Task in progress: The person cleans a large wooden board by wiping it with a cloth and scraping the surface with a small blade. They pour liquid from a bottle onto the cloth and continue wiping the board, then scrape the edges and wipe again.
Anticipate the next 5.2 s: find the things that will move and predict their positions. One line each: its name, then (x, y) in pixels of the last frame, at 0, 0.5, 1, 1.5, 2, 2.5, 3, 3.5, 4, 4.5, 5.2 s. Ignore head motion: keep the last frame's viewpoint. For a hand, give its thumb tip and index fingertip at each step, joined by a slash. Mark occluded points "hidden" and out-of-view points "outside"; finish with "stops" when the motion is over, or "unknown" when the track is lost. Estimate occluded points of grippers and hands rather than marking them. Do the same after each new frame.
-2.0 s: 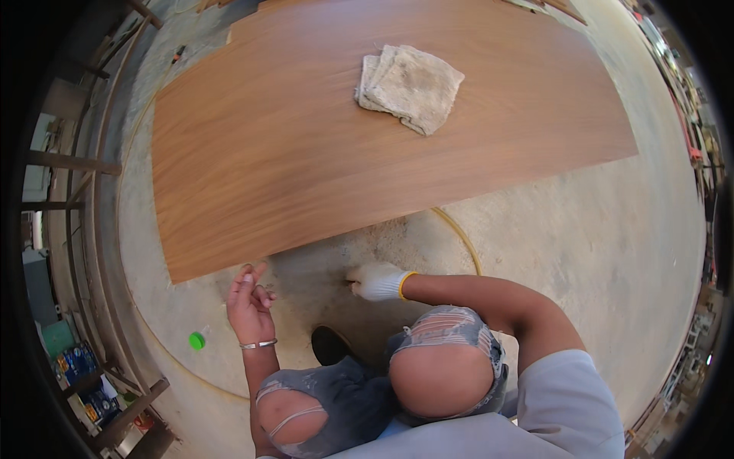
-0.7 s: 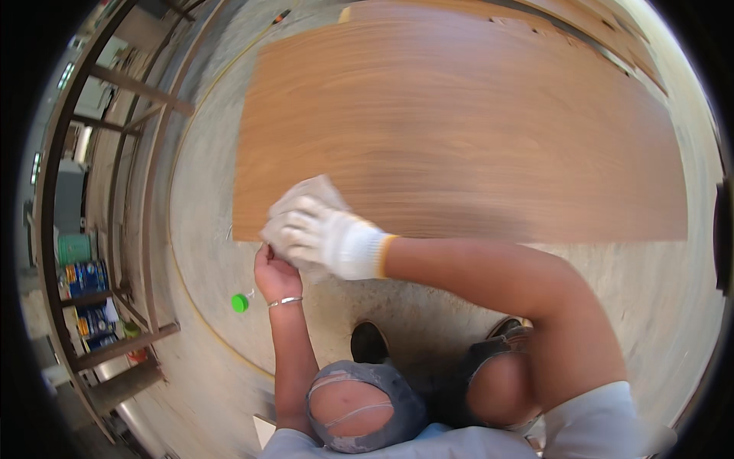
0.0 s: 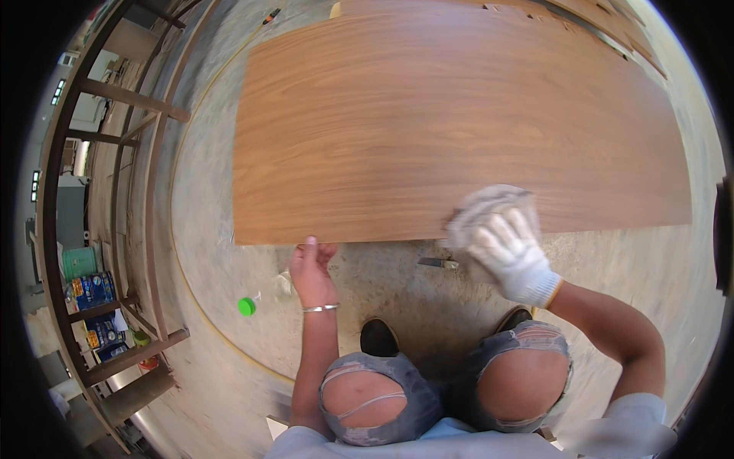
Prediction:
folded beige cloth: (493, 227) (421, 230) (582, 219) (417, 231) (262, 224) (550, 226) (539, 222) (536, 215) (532, 215) (402, 220) (281, 226)
left hand: (310, 237)/(316, 237) (300, 243)/(306, 244) (334, 236)/(341, 240) (343, 241)/(355, 240) (272, 279)/(283, 266) (261, 260)/(256, 254) (265, 237)/(241, 243) (269, 237)/(250, 233) (253, 236)/(250, 231) (244, 252)/(252, 231) (248, 266)/(264, 229)
right hand: (489, 271)/(476, 245) (432, 273)/(415, 246) (566, 244)/(580, 214) (419, 276)/(399, 249) (274, 260)/(257, 247) (552, 255)/(547, 235) (546, 239)/(547, 213) (529, 234)/(528, 211) (526, 249)/(520, 216) (406, 263)/(380, 241) (287, 256)/(265, 247)

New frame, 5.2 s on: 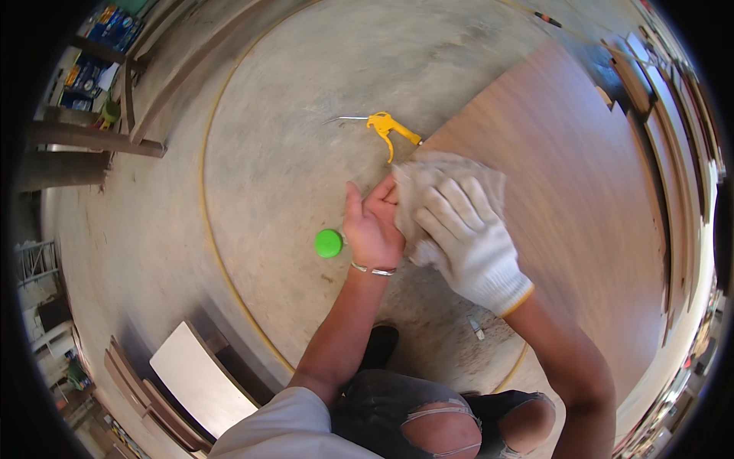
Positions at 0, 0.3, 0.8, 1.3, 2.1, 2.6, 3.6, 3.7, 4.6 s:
folded beige cloth: (447, 204) (444, 207) (453, 216) (400, 158) (556, 373) (565, 363) (561, 356) (566, 365) (554, 353)
left hand: (346, 184)/(402, 169) (344, 189)/(397, 172) (368, 196)/(396, 171) (381, 199)/(409, 171) (400, 179)/(413, 168) (477, 250)/(482, 251) (469, 223)/(466, 231) (464, 219)/(460, 227) (466, 217)/(462, 229)
right hand: (435, 243)/(429, 214) (435, 246)/(424, 215) (447, 252)/(437, 223) (384, 187)/(371, 152) (542, 383)/(551, 372) (540, 370)/(565, 358) (536, 368)/(563, 357) (543, 374)/(568, 364) (524, 371)/(554, 354)

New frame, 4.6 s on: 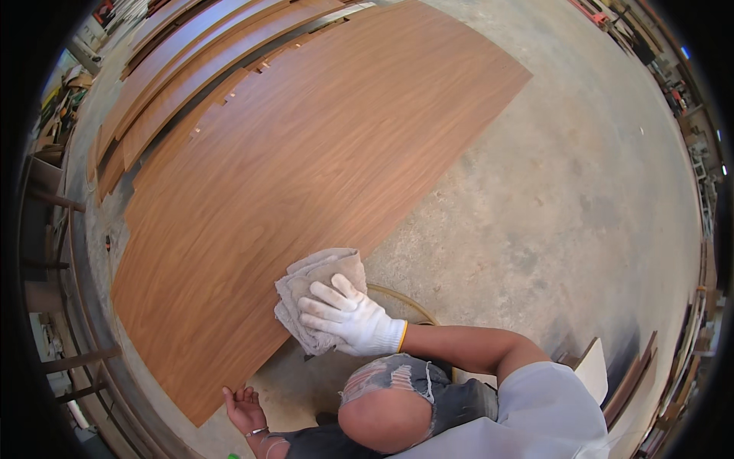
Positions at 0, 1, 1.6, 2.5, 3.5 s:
folded beige cloth: (321, 298) (287, 346) (436, 224) (385, 200) (260, 163)
left hand: (220, 388)/(232, 384) (232, 388)/(243, 385) (238, 388)/(236, 380) (284, 361)/(271, 329) (284, 348)/(269, 307)
right hand: (339, 339)/(309, 315) (319, 376)/(286, 370) (437, 257)/(429, 234) (398, 237)/(384, 206) (281, 197)/(255, 164)

